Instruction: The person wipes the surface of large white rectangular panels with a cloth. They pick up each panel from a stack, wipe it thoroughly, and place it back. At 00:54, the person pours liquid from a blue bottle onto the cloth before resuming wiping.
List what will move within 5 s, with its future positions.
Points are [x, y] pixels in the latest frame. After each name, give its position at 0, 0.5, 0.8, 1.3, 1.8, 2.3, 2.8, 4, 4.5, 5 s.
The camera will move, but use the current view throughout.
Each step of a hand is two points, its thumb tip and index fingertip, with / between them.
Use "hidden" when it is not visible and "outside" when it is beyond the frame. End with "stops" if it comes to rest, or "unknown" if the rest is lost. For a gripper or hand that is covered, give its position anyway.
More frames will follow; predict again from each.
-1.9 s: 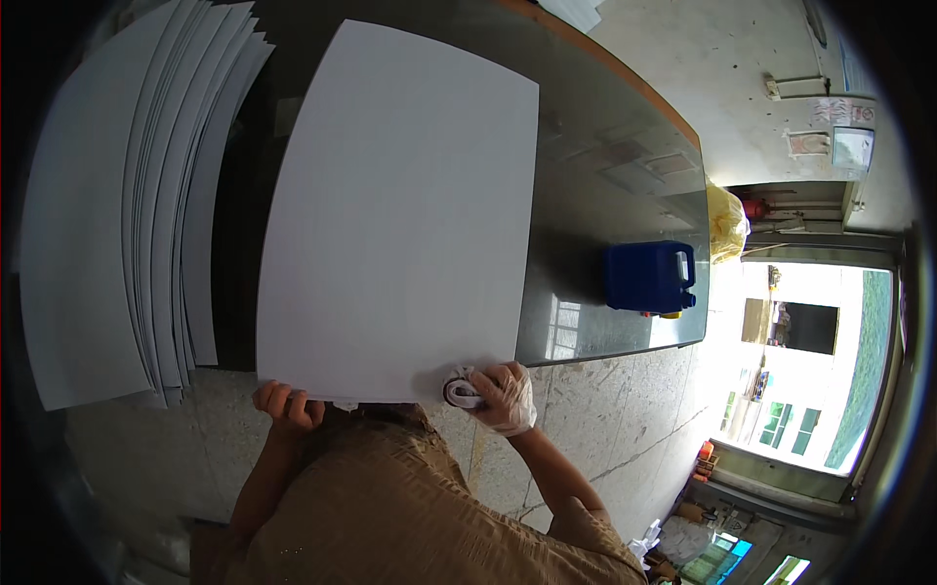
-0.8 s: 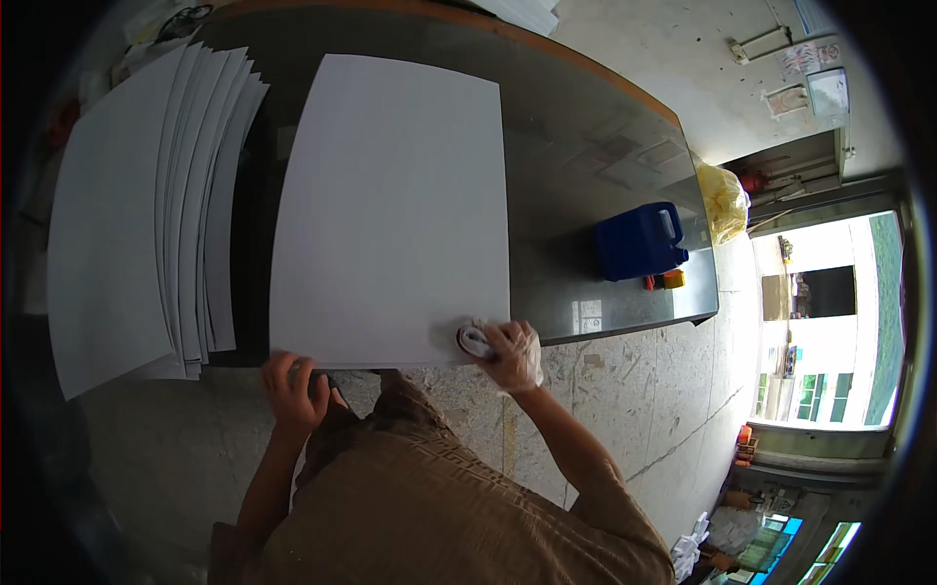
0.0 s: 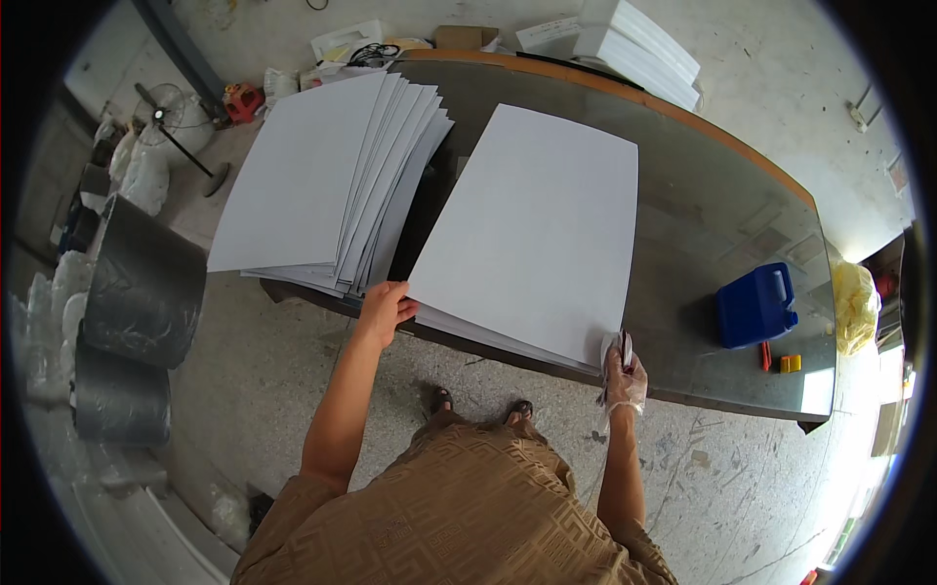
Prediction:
white cloth with dark red trim: [624, 350] [651, 355] [645, 355] [560, 321] [427, 299] [469, 208] [510, 106] [533, 139] [523, 303] [575, 132]
large white panel: [536, 234] [480, 189] [299, 156] [312, 184] [305, 182] stops
left hand: [408, 283]/[411, 283] [387, 272]/[383, 254] [235, 262]/[235, 253] [242, 264]/[241, 273] [467, 362]/[469, 345] [472, 365]/[472, 344] [466, 379]/[467, 369] [459, 366]/[454, 359] [458, 359]/[451, 349] [453, 363]/[444, 360]
right hand: [612, 348]/[615, 350] [645, 354]/[643, 352] [636, 355]/[640, 349] [546, 328]/[564, 309] [435, 307]/[438, 277] [466, 218]/[477, 198] [504, 109]/[520, 105] [527, 148]/[546, 149] [527, 312]/[531, 278] [569, 141]/[586, 138]

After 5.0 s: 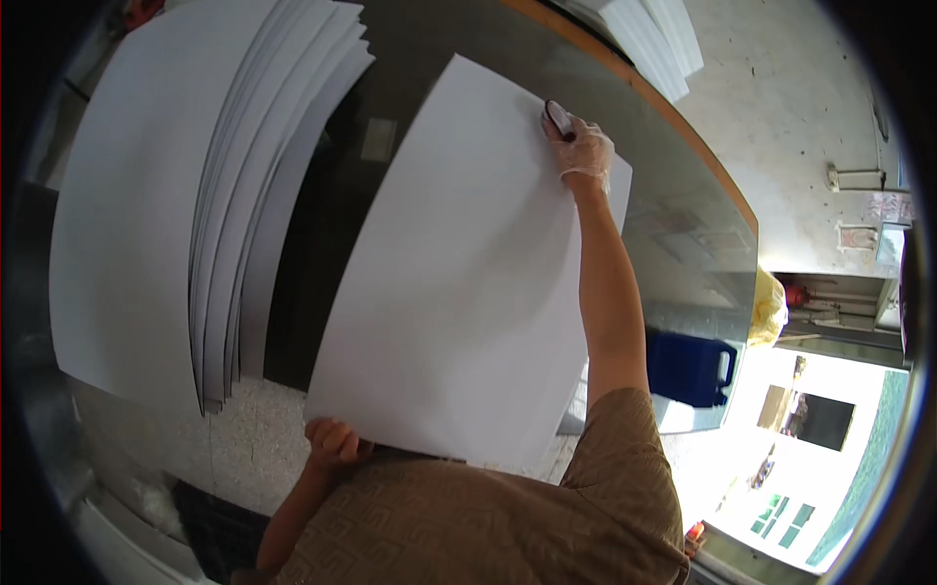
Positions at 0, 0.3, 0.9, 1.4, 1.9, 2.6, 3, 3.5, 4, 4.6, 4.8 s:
white cloth with dark red trim: [558, 120] [483, 441] [603, 136] [587, 196] [532, 476] [508, 338] [480, 359] [548, 371] [594, 399] [444, 379] [368, 365]
large white panel: [466, 266] [466, 266] [466, 266] [466, 266] [466, 266] [466, 266] [466, 266] [526, 255] [223, 153] [159, 159] [139, 185]
left hand: [364, 433]/[356, 440] [364, 418]/[354, 425] [365, 431]/[349, 438] [355, 415]/[342, 421] [362, 418]/[361, 408] [325, 374]/[303, 352] [314, 362]/[292, 348] [424, 409]/[427, 389] [131, 399]/[123, 370] [83, 324]/[89, 326] [123, 371]/[122, 370]
right hand: [547, 131]/[568, 131] [480, 439]/[496, 415] [590, 141]/[607, 138] [573, 205]/[592, 193] [521, 479]/[519, 468] [490, 355]/[529, 315] [475, 384]/[496, 351] [539, 380]/[571, 364] [593, 412]/[599, 381] [446, 401]/[459, 373] [387, 385]/[376, 361]

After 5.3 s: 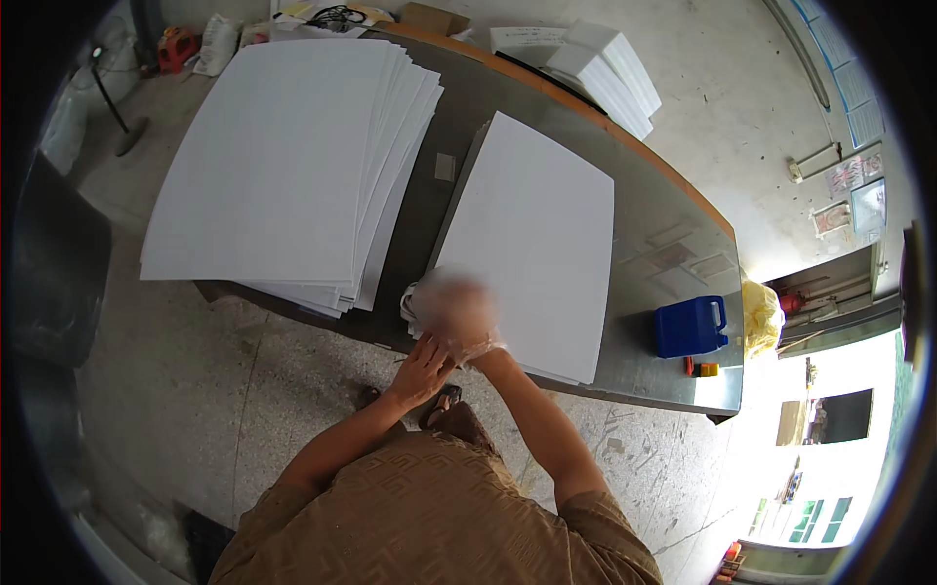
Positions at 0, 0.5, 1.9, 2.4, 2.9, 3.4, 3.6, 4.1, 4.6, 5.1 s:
white cloth with dark red trim: [416, 304] [484, 157] [541, 157] [516, 325] [573, 170] [546, 364] [582, 250] [582, 208] [520, 359] [624, 361]
left hand: [448, 370]/[455, 353] [456, 374]/[459, 368] [438, 374]/[444, 377] [437, 369]/[444, 365] [434, 382]/[435, 379] [432, 371]/[439, 365] [430, 378]/[436, 373] [437, 371]/[440, 359] [446, 359]/[451, 347] [447, 353]/[451, 340]
right hand: [431, 323]/[428, 292] [487, 168]/[492, 152] [533, 168]/[545, 158] [518, 335]/[529, 309] [567, 177]/[576, 171] [547, 375]/[559, 346] [580, 258]/[592, 241] [579, 219]/[589, 209] [515, 374]/[529, 345] [617, 346]/[614, 349]

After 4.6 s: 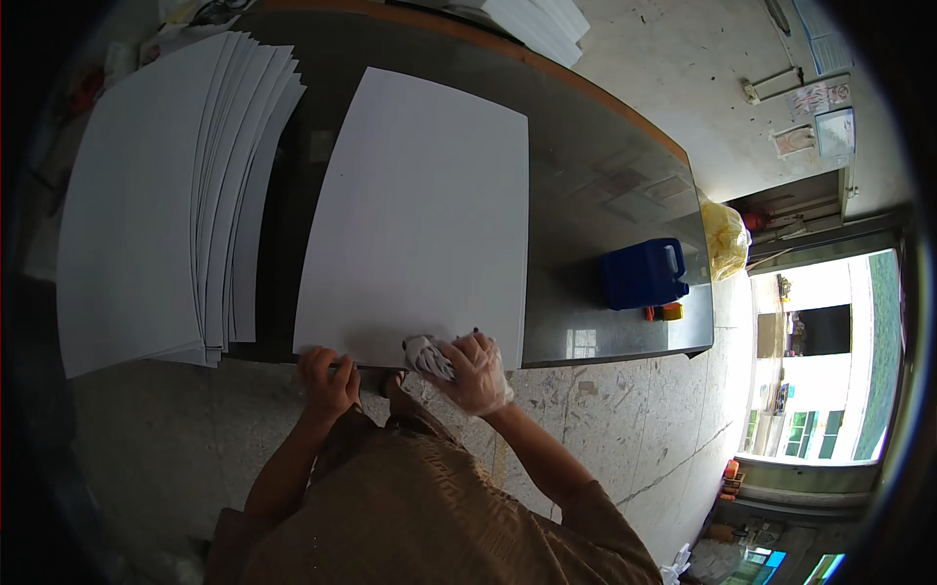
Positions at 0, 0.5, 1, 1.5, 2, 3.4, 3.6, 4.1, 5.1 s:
white cloth with dark red trim: [427, 357] [564, 327] [459, 300] [427, 327] [357, 343] [550, 356] [547, 357] [571, 389] [642, 396]
large white panel: [419, 219] [419, 219] [419, 219] [419, 219] [419, 219] [78, 141] [106, 180] [145, 204] [145, 204]
left hand: [351, 366]/[349, 357] [348, 363]/[345, 351] [306, 334]/[283, 317] [298, 328]/[281, 321] [291, 323]/[276, 318] unknown
right hand: [426, 373]/[434, 340] [553, 312]/[551, 312] [493, 290]/[516, 266] [437, 329]/[441, 299] [375, 355]/[371, 326] [564, 341]/[556, 340] [560, 344]/[553, 341] [592, 404]/[581, 369] [645, 409]/[640, 380]

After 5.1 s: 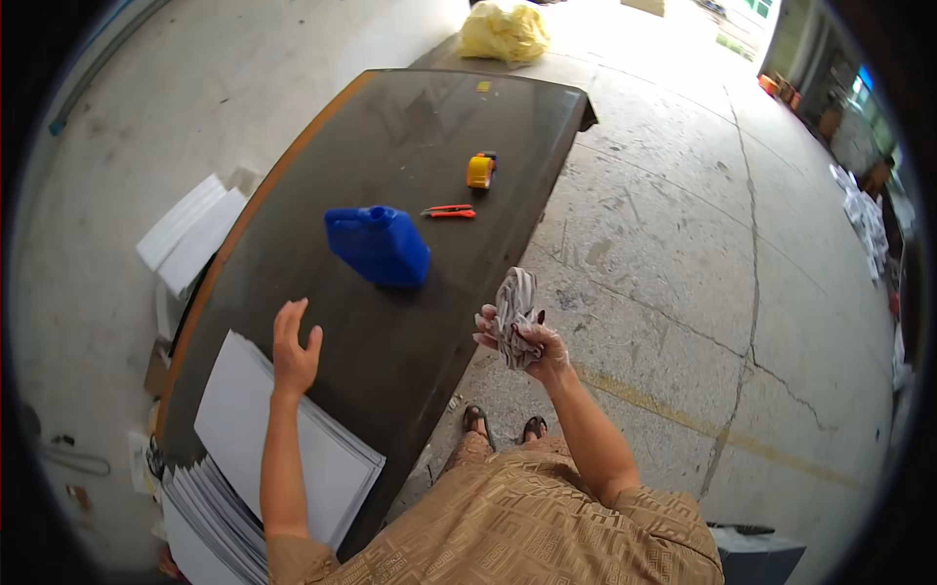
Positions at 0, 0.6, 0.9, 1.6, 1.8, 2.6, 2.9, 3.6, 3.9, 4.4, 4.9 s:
white cloth with dark red trim: [517, 317] [531, 310] [524, 313] [526, 321] [524, 324] [525, 331] stops
blue plastic bottle: [381, 246] [395, 245] [428, 253] [466, 270] [469, 274] [475, 278] stops
left hand: [317, 333]/[306, 306] [361, 230]/[375, 210] [417, 244]/[432, 226] [491, 282]/[505, 270] [497, 286]/[507, 277] [510, 298]/[515, 293] [514, 303]/[518, 299] [519, 312]/[518, 306] [520, 314]/[520, 308] [521, 315]/[522, 308] [510, 302]/[518, 294]
right hand: [530, 328]/[499, 306] [543, 312]/[519, 293] [534, 320]/[511, 295] [548, 312]/[525, 300] [543, 314]/[521, 304] [543, 322]/[524, 316] [543, 326]/[525, 321] [542, 331]/[524, 325] [542, 333]/[525, 328] [541, 331]/[524, 327] [542, 325]/[522, 319]

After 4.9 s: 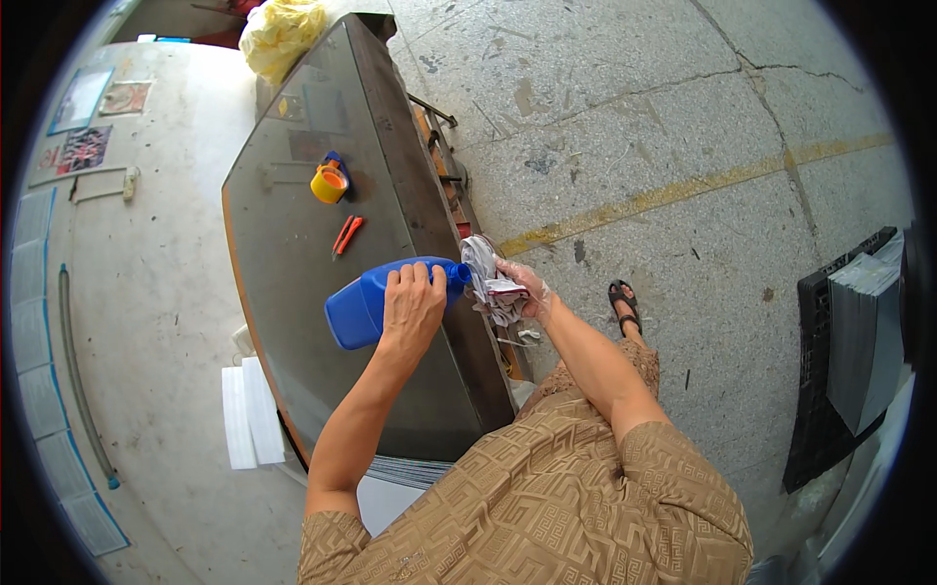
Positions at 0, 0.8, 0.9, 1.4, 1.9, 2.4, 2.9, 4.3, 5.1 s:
white cloth with dark red trim: [493, 281] [488, 274] [488, 275] [485, 271] [487, 267] [477, 255] [337, 174] [382, 565] [400, 541]
blue plastic bottle: [389, 301] [389, 309] [390, 307] [392, 307] [394, 305] [373, 311] [337, 349] [337, 392] [337, 392]
left hand: [432, 288]/[432, 274] [436, 301]/[438, 284] [438, 300]/[439, 284] [443, 298]/[443, 285] [450, 294]/[449, 281] [392, 309]/[386, 287] [303, 370]/[295, 356] [505, 537]/[492, 545] [529, 537]/[512, 543]
right hand: [497, 257]/[476, 268] [492, 249]/[467, 257] [493, 249]/[467, 256] [487, 247]/[464, 255] [492, 243]/[467, 252] [481, 230]/[453, 236] [323, 136]/[301, 177] [372, 557]/[381, 570] [394, 545]/[397, 541]

